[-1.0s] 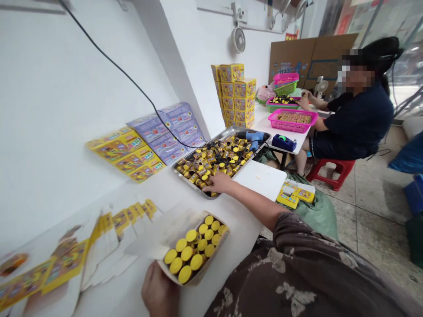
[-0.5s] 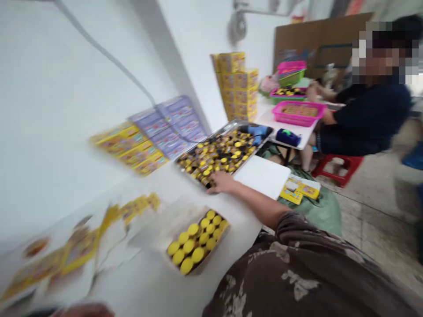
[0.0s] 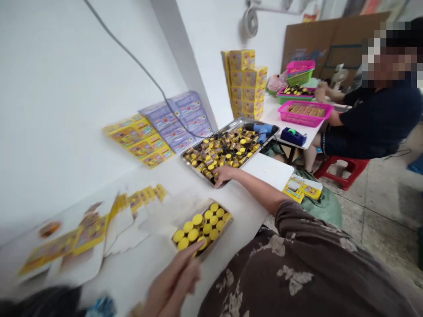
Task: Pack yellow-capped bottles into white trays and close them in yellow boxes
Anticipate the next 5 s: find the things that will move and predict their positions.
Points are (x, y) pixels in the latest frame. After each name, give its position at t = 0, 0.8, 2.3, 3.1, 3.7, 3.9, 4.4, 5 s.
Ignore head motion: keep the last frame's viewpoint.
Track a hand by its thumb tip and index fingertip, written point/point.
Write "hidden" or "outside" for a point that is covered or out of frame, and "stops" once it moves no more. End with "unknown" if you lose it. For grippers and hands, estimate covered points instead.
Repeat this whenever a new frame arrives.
small yellow-capped bottle: hidden hidden (179, 246) (163, 255) (171, 254) (170, 255) (172, 253) (204, 242)
small yellow-capped bottle: hidden (208, 215) (208, 222) (210, 214) (216, 218) (215, 217) (210, 219) hidden
left hand: (198, 260)/(201, 244) (219, 231)/(205, 217) (198, 239)/(193, 240) (178, 247)/(173, 249) (184, 247)/(177, 250) (184, 247)/(177, 251) (186, 247)/(176, 245) (211, 240)/(202, 240)
right hand: (216, 189)/(214, 179) (196, 239)/(204, 223) (194, 237)/(202, 221) (210, 223)/(205, 216) (223, 217)/(216, 216) (220, 218)/(211, 216) (213, 225)/(205, 218) (190, 232)/(207, 220)

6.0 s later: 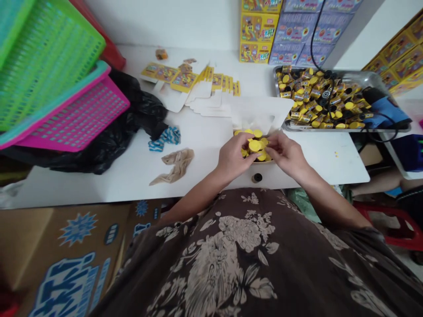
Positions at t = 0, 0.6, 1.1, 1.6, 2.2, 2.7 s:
small yellow-capped bottle: (256, 178) (256, 178) (256, 177) (278, 157) (276, 148) hidden
left hand: (258, 152)/(254, 138) (260, 155)/(259, 154) (256, 181)/(254, 176) (264, 166)/(260, 156) (283, 153)/(275, 147) (240, 140)/(236, 137)
right hand: (262, 150)/(263, 143) (266, 139)/(264, 136) (261, 186)/(258, 178) (275, 165)/(277, 155) (266, 151)/(263, 142) (274, 145)/(269, 142)

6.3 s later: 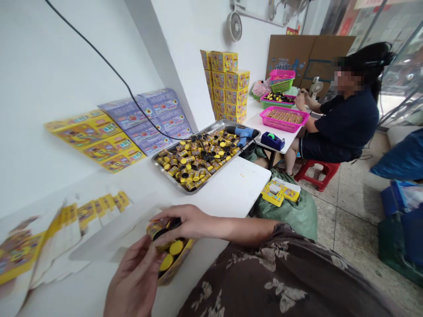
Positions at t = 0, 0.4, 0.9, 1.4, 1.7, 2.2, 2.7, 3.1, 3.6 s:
small yellow-capped bottle: hidden (145, 263) (142, 269) (127, 285) (149, 261) (175, 243) (172, 239) (164, 221) (168, 218)
small yellow-capped bottle: hidden hidden hidden hidden hidden (218, 193) (210, 222) (215, 217) (214, 221)
left hand: (157, 241)/(152, 234) (135, 258)/(132, 254) (131, 266)/(129, 267) (135, 268)/(127, 267) (149, 259)/(138, 256) (178, 245)/(164, 244) (183, 245)/(167, 235) (173, 221)/(164, 219) (179, 214)/(175, 212)
right hand: (149, 251)/(147, 228) (168, 246)/(171, 233) (180, 222)/(179, 217) (183, 238)/(183, 243) (173, 225)/(180, 219) (213, 196)/(212, 184) (195, 223)/(202, 216) (210, 235)/(210, 216) (211, 236)/(213, 219)

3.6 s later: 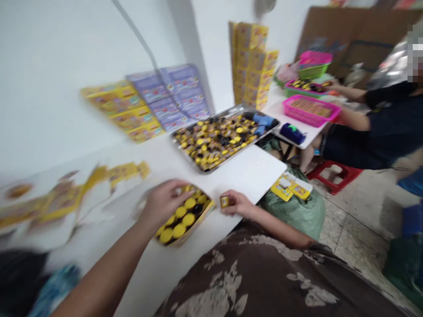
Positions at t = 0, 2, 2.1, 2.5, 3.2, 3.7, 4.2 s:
small yellow-capped bottle: (184, 189) hidden (156, 227) (157, 222) (178, 209) hidden hidden
left hand: (194, 188)/(191, 186) (174, 217)/(168, 223) (163, 220)/(159, 224) (158, 228)/(152, 226) (178, 214)/(175, 211) (172, 221)/(177, 224) (188, 214)/(190, 218)
right hand: (221, 214)/(223, 199) (132, 255)/(142, 239) (167, 218)/(174, 206) (208, 194)/(202, 195) (185, 213)/(185, 199) (195, 196)/(194, 192) (210, 167)/(213, 158)

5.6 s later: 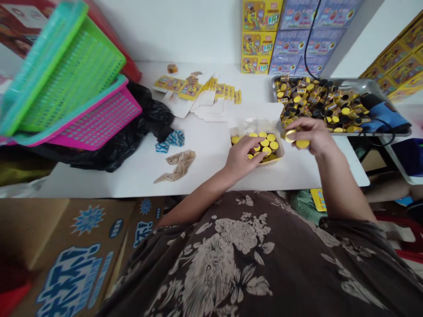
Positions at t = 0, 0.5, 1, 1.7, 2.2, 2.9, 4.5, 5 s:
open yellow and white carton of bottles: (257, 147) (257, 147) (257, 147) (257, 147) (257, 147) (257, 147) (243, 172) (243, 168)
small yellow-capped bottle: (291, 136) (266, 154) (268, 152) hidden hidden hidden hidden hidden
small yellow-capped bottle: hidden (280, 150) (290, 147) (284, 152) (285, 150) (275, 149) hidden hidden
small yellow-capped bottle: (302, 144) (291, 158) (300, 161) (296, 165) (296, 163) (299, 159) (291, 154) (291, 154)
left hand: (267, 153)/(267, 143) (265, 156)/(263, 152) (267, 155)/(264, 153) (271, 161)/(266, 163) (282, 155)/(282, 149) (274, 154)/(273, 151) (220, 150)/(232, 161) unknown
right hand: (283, 132)/(288, 128) (277, 147)/(276, 142) (287, 151)/(284, 144) (283, 149)/(290, 145) (285, 138)/(282, 149) (295, 137)/(293, 147) (268, 160)/(261, 162) (280, 160)/(269, 156)

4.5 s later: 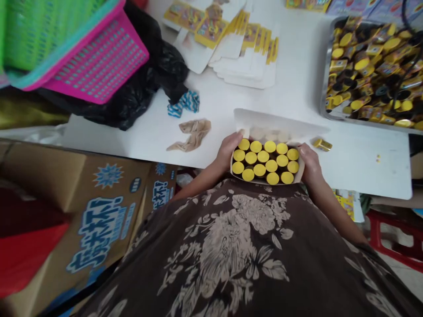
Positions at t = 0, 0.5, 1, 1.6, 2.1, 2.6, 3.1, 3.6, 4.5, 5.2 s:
small yellow-capped bottle: (322, 144) (322, 144) (322, 144) (322, 144) (322, 144) (322, 144) (322, 144) (322, 144) hidden (304, 142)
right hand: (297, 151)/(285, 149) (312, 154)/(297, 144) (313, 167)/(299, 155) (273, 157)/(274, 157) (288, 151)/(277, 150) (280, 159)/(277, 160) (278, 156)/(272, 157) (273, 152)/(269, 152) (275, 161)/(275, 158) (297, 155)/(309, 147)

